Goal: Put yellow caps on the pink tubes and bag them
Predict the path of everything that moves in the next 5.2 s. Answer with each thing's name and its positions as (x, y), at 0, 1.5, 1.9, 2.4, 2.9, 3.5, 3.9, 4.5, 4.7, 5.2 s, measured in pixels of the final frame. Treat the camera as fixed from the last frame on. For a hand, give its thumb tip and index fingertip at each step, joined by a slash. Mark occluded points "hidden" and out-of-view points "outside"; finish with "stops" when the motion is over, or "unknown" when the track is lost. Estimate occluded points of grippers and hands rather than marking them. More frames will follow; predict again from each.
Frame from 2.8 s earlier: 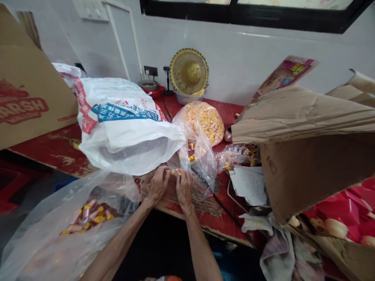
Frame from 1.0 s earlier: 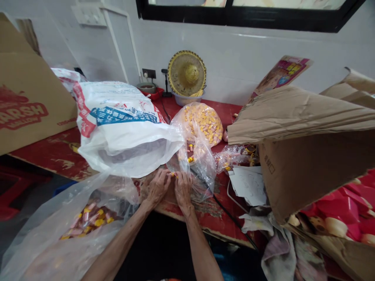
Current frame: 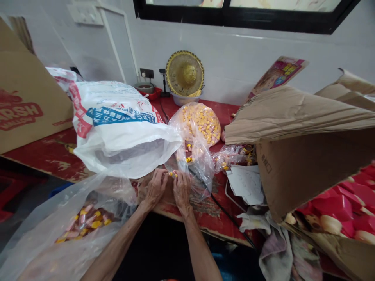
handful of pink tubes with yellow caps: (169, 173) (171, 176) (171, 176) (173, 176) (171, 175) (169, 176) (167, 181) (165, 178) (168, 179) (164, 176)
left hand: (166, 174)/(168, 174) (172, 176)/(169, 179) (173, 176)/(171, 178) (174, 176)/(171, 179) (172, 174)/(170, 176) (172, 174)/(171, 175) (171, 175)/(169, 175) (165, 171)/(164, 171) (172, 176)/(171, 176) (162, 169)/(163, 170)

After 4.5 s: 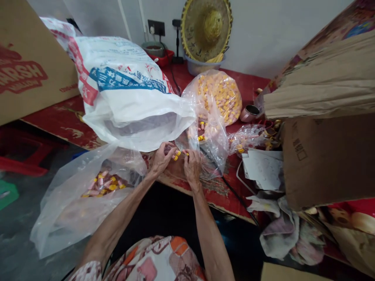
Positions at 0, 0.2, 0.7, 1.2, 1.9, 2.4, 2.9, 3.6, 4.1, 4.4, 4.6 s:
handful of pink tubes with yellow caps: (174, 154) (178, 155) (173, 152) (174, 156) (178, 153) (188, 160) (191, 158) (189, 155) (186, 155) (186, 152) (185, 149)
small bunch of yellow caps: (187, 154) (187, 155) (189, 152) (186, 156) (193, 156) (195, 152) (196, 155) stops
left hand: (175, 148)/(173, 147) (181, 153)/(180, 153) (172, 145)/(172, 146) (175, 149)/(174, 150) (180, 144)/(176, 146) (191, 151)/(187, 155) (190, 149)/(187, 152) (190, 153)/(189, 153) (191, 152)/(188, 151) (192, 151)/(190, 151) (190, 148)/(188, 145)
right hand: (187, 153)/(182, 151) (186, 153)/(183, 151) (188, 150)/(185, 150) (189, 152)/(185, 152) (194, 155)/(191, 153) (201, 147)/(193, 146) (202, 153)/(196, 151) (196, 155)/(193, 153) stops

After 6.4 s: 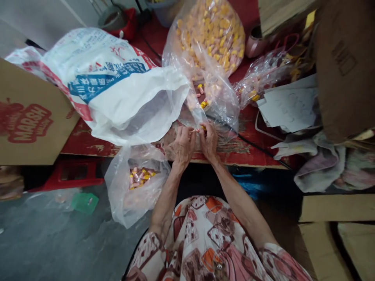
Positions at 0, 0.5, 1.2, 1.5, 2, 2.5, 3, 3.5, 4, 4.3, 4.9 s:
handful of pink tubes with yellow caps: (192, 131) (129, 166) hidden hidden hidden hidden hidden hidden hidden hidden hidden
small bunch of yellow caps: (203, 128) (202, 129) (194, 129) (196, 129) (201, 124) (197, 127) (197, 127) hidden hidden hidden hidden
left hand: (195, 131)/(195, 132) (132, 164)/(131, 163) (154, 120)/(151, 115) (155, 117)/(149, 112) (157, 116)/(156, 113) (161, 125)/(163, 124) (189, 129)/(192, 130) (194, 126)/(198, 121) (190, 132)/(196, 125) (189, 132)/(193, 123) (189, 132)/(191, 120)
right hand: (201, 126)/(198, 125) (200, 129)/(197, 127) (193, 130)/(191, 129) (194, 130)/(193, 128) (198, 127)/(198, 122) (195, 127)/(196, 124) (197, 127)/(195, 125) (208, 128)/(207, 123) (209, 118)/(208, 113) (200, 106)/(197, 103) (199, 109)/(198, 108)

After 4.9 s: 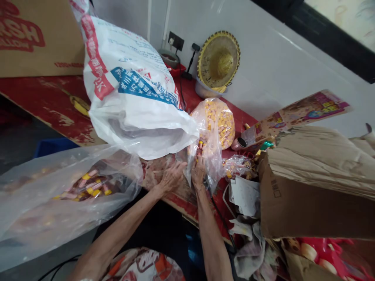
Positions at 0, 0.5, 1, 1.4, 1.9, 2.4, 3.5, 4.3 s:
small bunch of yellow caps: (199, 152) (194, 168) (188, 168) (183, 168) (186, 168) (185, 169) (189, 169) (199, 176)
left hand: (179, 172)/(187, 163) (179, 171)/(184, 169) (181, 168)/(184, 167) (174, 168)/(177, 169) (174, 152)/(177, 150) (168, 147)/(169, 142) (169, 145)/(172, 143) (186, 173)/(189, 172)
right hand: (196, 159)/(194, 157) (192, 167)/(191, 165) (187, 168)/(185, 165) (184, 169)/(180, 165) (186, 169)/(183, 164) (186, 169)/(182, 165) (187, 170)/(183, 165) (197, 175)/(196, 170)

